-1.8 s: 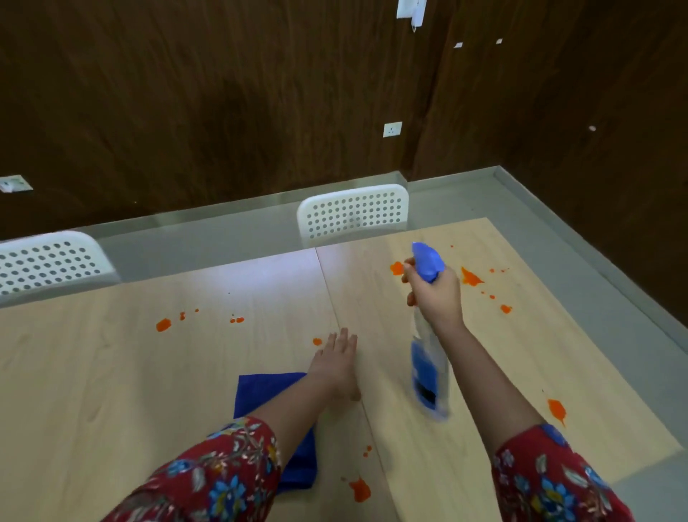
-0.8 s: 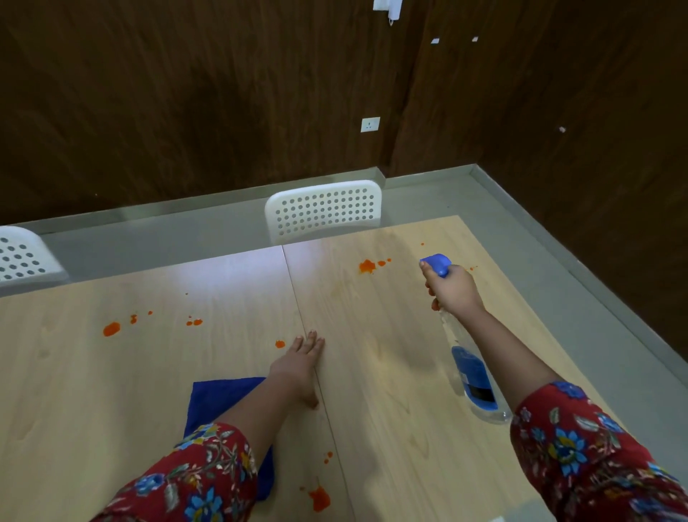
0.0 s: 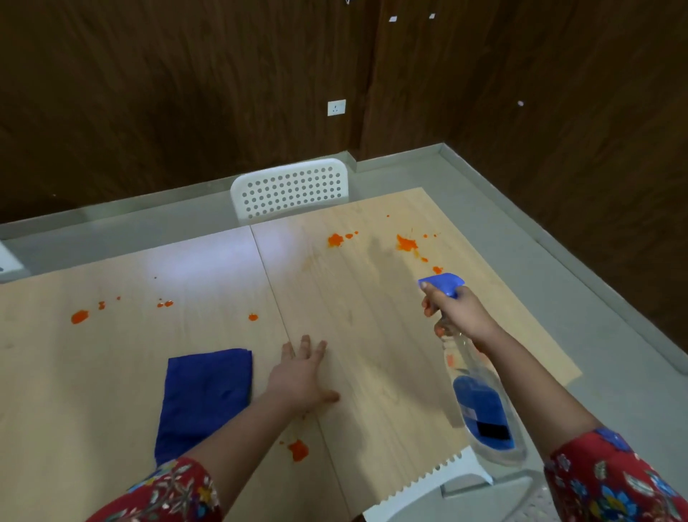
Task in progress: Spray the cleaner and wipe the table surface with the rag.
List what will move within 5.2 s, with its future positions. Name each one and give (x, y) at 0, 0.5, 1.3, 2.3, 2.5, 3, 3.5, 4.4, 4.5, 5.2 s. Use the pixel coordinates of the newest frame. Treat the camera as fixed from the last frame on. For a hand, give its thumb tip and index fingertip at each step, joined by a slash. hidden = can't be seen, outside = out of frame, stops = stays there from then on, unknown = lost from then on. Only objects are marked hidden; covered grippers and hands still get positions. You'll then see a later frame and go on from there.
clear spray bottle with blue trigger: (471, 377) (500, 468) (540, 513) outside (11, 448) (25, 427) (25, 427) hidden hidden hidden
blue cleaning rag: (204, 404) (204, 404) (204, 404) (204, 404) (204, 404) (218, 410) (300, 298) (333, 278) (355, 254) (313, 236)
left hand: (337, 391)/(323, 333) (330, 415)/(319, 342) (338, 431)/(338, 374) (2, 473)/(14, 459) (57, 489)/(67, 483) (177, 425)/(185, 406) (236, 303)/(237, 290) (256, 277)/(241, 252) (256, 277)/(240, 252) (241, 259)/(239, 241)
right hand: (422, 281)/(427, 307) (425, 365)/(421, 373) (490, 380)/(489, 400) outside outside (217, 380)/(230, 375) (322, 310)/(310, 301) (311, 273)/(307, 254) (337, 243)/(340, 228) (295, 226)/(297, 210)

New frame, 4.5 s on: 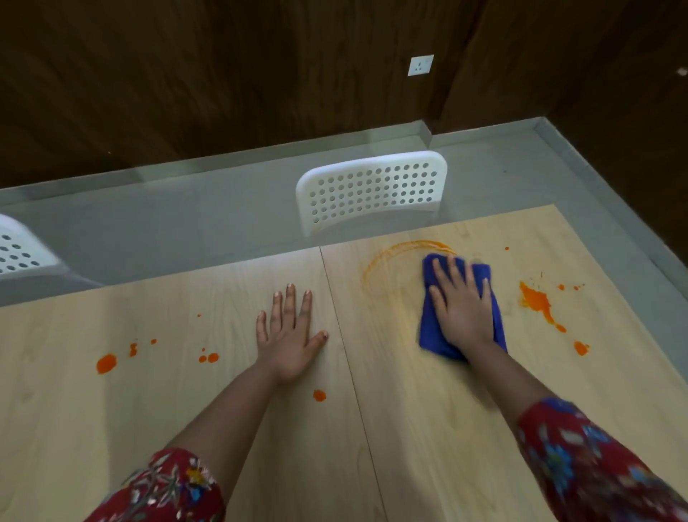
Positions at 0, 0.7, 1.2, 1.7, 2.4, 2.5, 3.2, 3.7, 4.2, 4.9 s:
blue cleaning rag: (460, 309) (402, 271) (381, 276) (357, 282) (365, 283) (400, 273) (502, 251) (524, 232) (604, 326) (497, 295)
left hand: (324, 328)/(305, 288) (307, 303)/(305, 272) (307, 303)/(305, 272) (304, 302)/(304, 273) (308, 297)/(304, 278) (342, 283)/(335, 265) (412, 288)/(415, 259) (417, 293)/(425, 268) stops
right hand: (435, 287)/(440, 263) (378, 255)/(382, 230) (354, 260)/(357, 235) (330, 265)/(332, 241) (339, 268)/(337, 243) (373, 257)/(373, 235) (480, 232)/(485, 213) (507, 211)/(517, 200) (592, 298)/(610, 285) (473, 275)/(474, 250)

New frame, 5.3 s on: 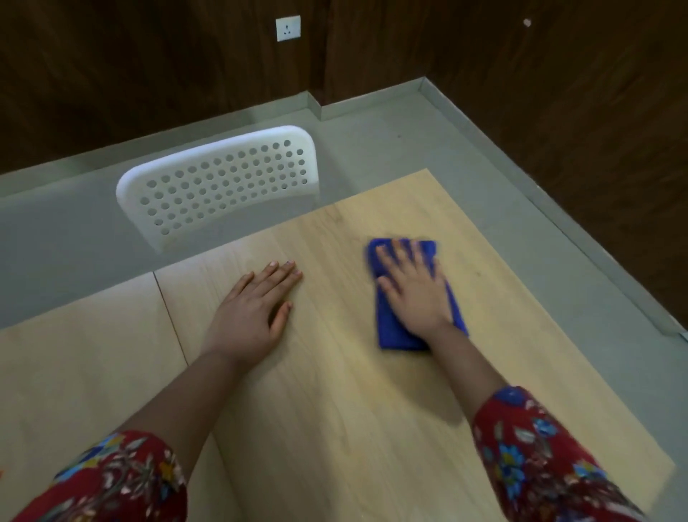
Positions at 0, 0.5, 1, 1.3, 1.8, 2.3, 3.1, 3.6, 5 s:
blue cleaning rag: (414, 295) (379, 364) (333, 384) (366, 379) (295, 461) (228, 298) (451, 249) (375, 295) (573, 381)
left hand: (287, 303)/(298, 269) (271, 304)/(275, 274) (168, 331)/(158, 293) (159, 331)/(141, 297) (146, 336)/(140, 296) (154, 336)/(143, 301) (313, 302)/(303, 265) (317, 305)/(307, 266) (385, 399)/(379, 354)
right hand: (383, 276)/(385, 246) (340, 352)/(335, 313) (294, 378)/(291, 334) (329, 367)/(328, 326) (253, 454)/(241, 406) (187, 292)/(180, 259) (436, 229)/(449, 212) (348, 280)/(349, 248) (574, 346)/(582, 339)

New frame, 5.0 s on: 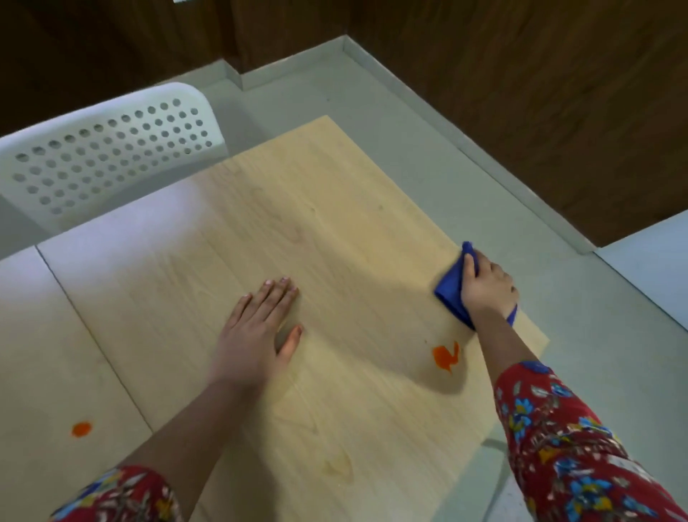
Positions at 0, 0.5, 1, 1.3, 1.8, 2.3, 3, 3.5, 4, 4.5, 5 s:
blue cleaning rag: (471, 288) (341, 268) (504, 351) (492, 366) (482, 384) (428, 360) (362, 296) (293, 301) (249, 299) (165, 265) (217, 437)
left hand: (296, 327)/(290, 291) (298, 328)/(291, 288) (297, 328)/(290, 290) (296, 326)/(289, 288) (297, 327)/(291, 289) (296, 327)/(290, 289) (148, 420)/(131, 375) (123, 424)/(106, 375) (119, 425)/(95, 376) (121, 428)/(103, 380) (99, 436)/(65, 387)
right hand: (467, 257)/(477, 252) (315, 255)/(319, 226) (496, 328)/(510, 308) (473, 344)/(486, 314) (452, 372)/(445, 335) (397, 354)/(385, 319) (330, 282)/(334, 249) (253, 297)/(254, 259) (208, 297)/(212, 259) (120, 265)/(120, 231) (170, 451)/(153, 406)

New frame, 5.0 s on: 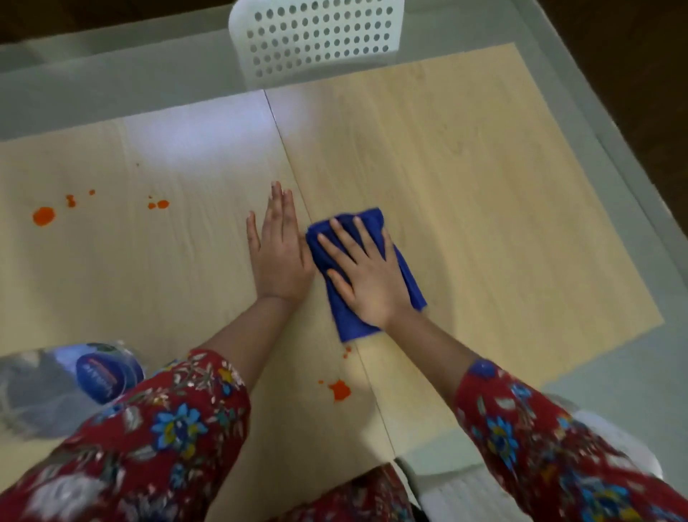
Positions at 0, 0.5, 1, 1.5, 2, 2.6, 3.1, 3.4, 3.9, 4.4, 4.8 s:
blue cleaning rag: (363, 274) (487, 315) (555, 313) (602, 299) (606, 318) (488, 108) (536, 226) (412, 222) (327, 171) (384, 255) (476, 291)
left hand: (297, 235)/(282, 194) (340, 312)/(337, 264) (376, 301)/(375, 250) (457, 258)/(461, 199) (473, 216)/(467, 175) (381, 166)/(373, 136) (376, 183)/(378, 152) (318, 243)/(304, 206) (291, 248)/(262, 212) (297, 255)/(275, 217) (318, 312)/(318, 288)
right hand: (331, 270)/(325, 235) (464, 302)/(474, 269) (548, 295)/(563, 268) (605, 269)/(630, 258) (625, 282)/(652, 286) (481, 79)/(500, 66) (528, 194)/(551, 178) (389, 205)/(397, 175) (297, 165)/(291, 135) (352, 248)/(350, 213) (463, 271)/(480, 245)

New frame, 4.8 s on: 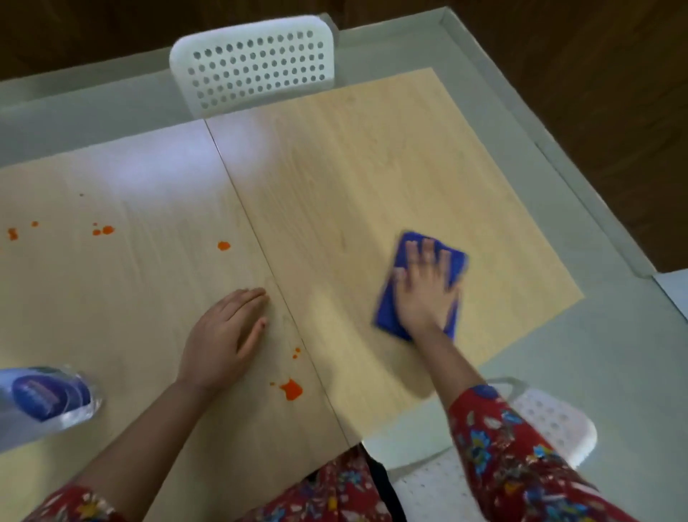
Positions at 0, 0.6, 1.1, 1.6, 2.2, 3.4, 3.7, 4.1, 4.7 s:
clear spray bottle with blue trigger: (27, 407) (27, 407) (27, 407) (27, 407) (29, 309) outside outside (10, 397) outside
blue cleaning rag: (421, 288) (390, 272) (380, 296) stops
left hand: (263, 318)/(264, 298) (238, 356)/(236, 325) (155, 416)/(164, 382) outside outside outside outside outside outside
right hand: (401, 270)/(416, 245) (363, 266)/(372, 237) (311, 295)/(319, 260) (141, 376)/(148, 316) (171, 329)/(174, 289) (196, 301)/(245, 237) (197, 304)/(244, 238) (199, 281)/(243, 237) (175, 337)/(197, 293)

